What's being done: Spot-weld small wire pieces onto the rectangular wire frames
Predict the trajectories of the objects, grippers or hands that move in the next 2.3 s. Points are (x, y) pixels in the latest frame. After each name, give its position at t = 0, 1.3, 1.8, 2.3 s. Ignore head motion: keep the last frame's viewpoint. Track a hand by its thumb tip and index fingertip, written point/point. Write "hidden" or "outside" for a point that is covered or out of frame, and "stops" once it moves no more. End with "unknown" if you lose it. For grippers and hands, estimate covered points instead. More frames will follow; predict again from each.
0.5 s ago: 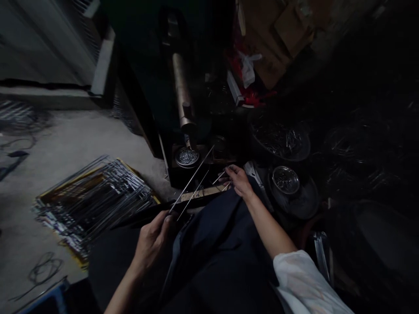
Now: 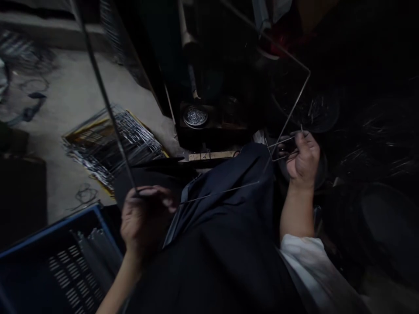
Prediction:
large rectangular wire frame: (200, 109) (218, 178) (218, 171) (214, 166)
small bent wire piece: (283, 148) (219, 133) (215, 124) (212, 117)
left hand: (139, 197)/(154, 193) (187, 211)/(187, 189) unknown
right hand: (298, 132)/(293, 134) (227, 121)/(230, 127) (221, 109)/(227, 115) (217, 99)/(224, 107)

